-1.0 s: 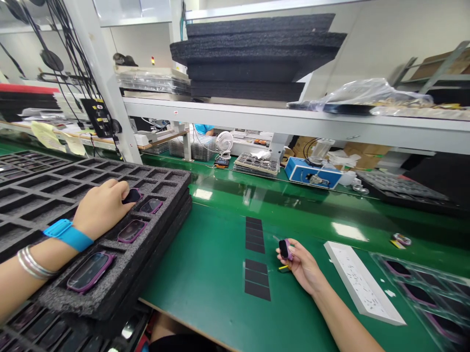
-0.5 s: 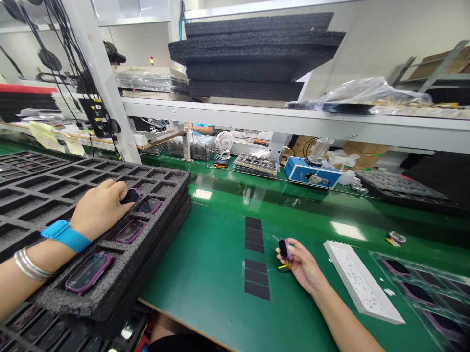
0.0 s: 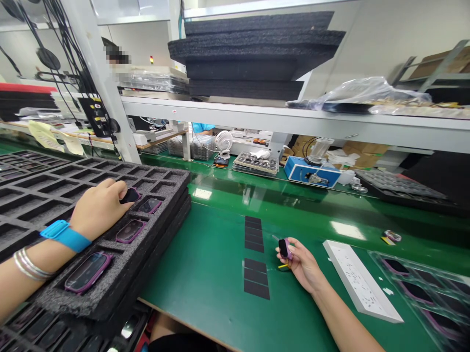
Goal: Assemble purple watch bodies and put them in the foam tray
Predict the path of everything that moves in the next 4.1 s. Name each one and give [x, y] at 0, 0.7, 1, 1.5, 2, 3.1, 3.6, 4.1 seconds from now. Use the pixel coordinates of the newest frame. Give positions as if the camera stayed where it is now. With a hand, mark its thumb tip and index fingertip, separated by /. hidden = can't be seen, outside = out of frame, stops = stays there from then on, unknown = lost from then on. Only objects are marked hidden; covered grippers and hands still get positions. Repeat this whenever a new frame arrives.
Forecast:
purple watch body with yellow battery: [283, 249] [295, 246] [277, 238] [257, 241] [256, 242] hidden [246, 239] hidden
purple watch body with dark screen: [130, 197] [127, 200] [127, 200] [127, 200] [127, 200] [127, 200] [161, 196] [196, 192]
metal tweezers: [277, 238] [278, 240] [283, 243] [292, 248] stops
left hand: [133, 199]/[121, 200] [128, 205]/[116, 193] [264, 261]/[261, 235] [258, 240]/[260, 234] [260, 253]/[258, 234] unknown
right hand: [288, 245]/[287, 242] [298, 243]/[300, 237] [276, 246]/[286, 235] [260, 245]/[258, 237] [262, 247]/[262, 246] [181, 205]/[183, 202] unknown

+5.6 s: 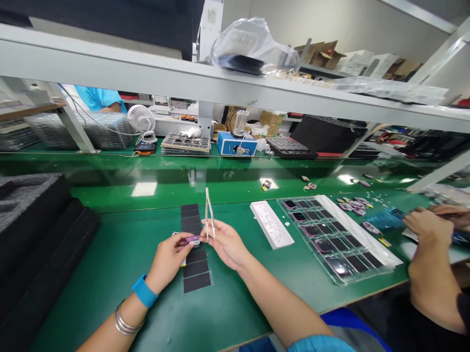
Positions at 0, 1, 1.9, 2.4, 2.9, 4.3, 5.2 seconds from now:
purple watch body with yellow battery: hidden [177, 237] [177, 238] [177, 238] [178, 234] [187, 238] [184, 241]
purple watch body with dark screen: [192, 240] [193, 241] [196, 239] [310, 197] hidden hidden hidden
metal tweezers: [209, 213] [213, 227] [229, 226] stops
left hand: [196, 241]/[195, 237] [196, 243]/[196, 238] [198, 244]/[192, 237] [181, 241]/[171, 234] [182, 235]/[182, 226] [186, 241]/[188, 224] [188, 249]/[186, 230]
right hand: [206, 230]/[203, 224] [200, 236]/[200, 233] [201, 244]/[200, 225] [311, 193]/[313, 193] [275, 188]/[275, 184] [196, 237]/[187, 231] [190, 247]/[191, 246]

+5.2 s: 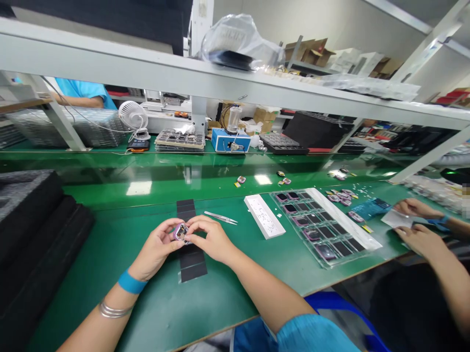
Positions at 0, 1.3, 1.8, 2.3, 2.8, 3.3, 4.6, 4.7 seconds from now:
purple watch body with yellow battery: [180, 233] [185, 233] [175, 226] [189, 238] [177, 228] [185, 221] [188, 234] [188, 233]
left hand: [185, 240]/[182, 223] [186, 241]/[185, 221] [175, 227]/[175, 214] [188, 239]/[191, 224] [182, 222]/[183, 219] [186, 216]/[187, 214] [197, 225]/[197, 221] [197, 226]/[196, 222]
right hand: [186, 238]/[187, 238] [193, 231]/[190, 234] [186, 246]/[184, 239] [194, 228]/[188, 222] [196, 222]/[193, 222] [199, 228]/[196, 226] [193, 235]/[196, 225] [193, 234]/[196, 225]

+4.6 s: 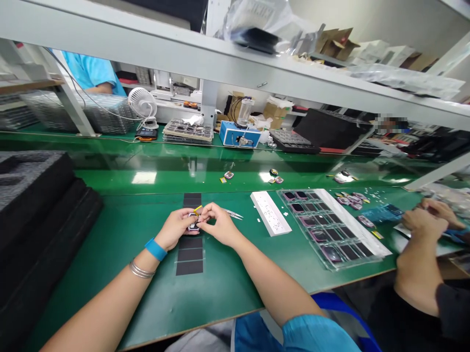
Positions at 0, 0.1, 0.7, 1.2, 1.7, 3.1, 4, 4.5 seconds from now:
purple watch body with yellow battery: [193, 224] [193, 223] [197, 222] [194, 218] [198, 214] hidden hidden hidden
purple watch body with yellow battery: [228, 175] [228, 175] [228, 175] [228, 175] [228, 175] [210, 178] [180, 241] [175, 219]
left hand: [203, 216]/[203, 213] [203, 217]/[202, 213] [202, 219]/[204, 212] [193, 214]/[199, 207] [203, 216]/[206, 208] unknown
right hand: [198, 225]/[203, 216] [199, 225]/[202, 216] [204, 209]/[203, 211] [198, 221]/[191, 223] [199, 219]/[199, 201] [206, 175]/[207, 176] [191, 241]/[188, 229] [199, 236]/[194, 220]

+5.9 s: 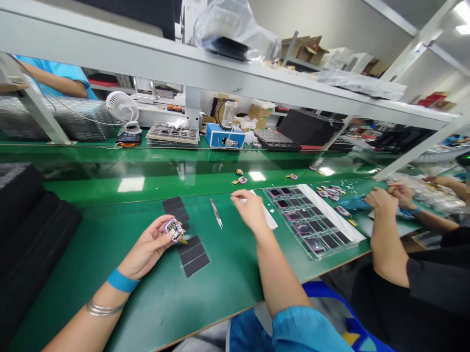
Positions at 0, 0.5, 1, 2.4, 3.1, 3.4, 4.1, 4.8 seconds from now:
purple watch body with yellow battery: [174, 230] [176, 232] [177, 230] [159, 221] [171, 224] [170, 223] [170, 222] [179, 232]
left hand: [173, 231]/[173, 217] [178, 237]/[177, 221] [179, 236]/[176, 221] [163, 216]/[165, 210] [172, 217]/[173, 213] [172, 217]/[172, 213] [174, 218]/[175, 213] [186, 224]/[186, 223]
right hand: [236, 201]/[232, 200] [185, 229]/[183, 230] [185, 230]/[181, 234] [190, 228]/[186, 220] [187, 228]/[184, 225] [186, 226]/[185, 227] [191, 222]/[189, 225] [182, 232]/[187, 226]

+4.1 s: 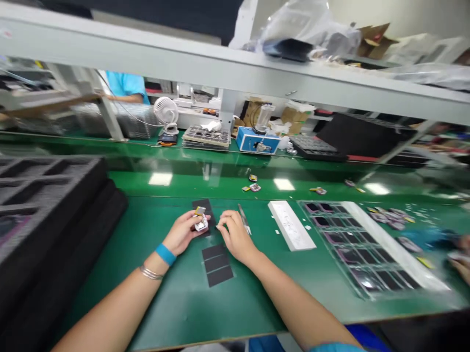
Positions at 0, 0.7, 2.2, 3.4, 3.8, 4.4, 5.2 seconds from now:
purple watch body with yellow battery: [201, 222] [209, 233] [210, 229] outside outside outside hidden
watch body with black screen: [253, 178] [253, 178] [253, 178] hidden [208, 165] [91, 183] [16, 172]
left hand: [205, 218]/[205, 214] [216, 227]/[215, 225] [215, 230]/[217, 219] outside/[63, 343] unknown
right hand: [221, 225]/[219, 228] [212, 234]/[217, 229] [213, 234]/[211, 219] [232, 174]/[241, 174] [213, 165]/[211, 163] [130, 187]/[124, 171] [51, 186]/[42, 182]

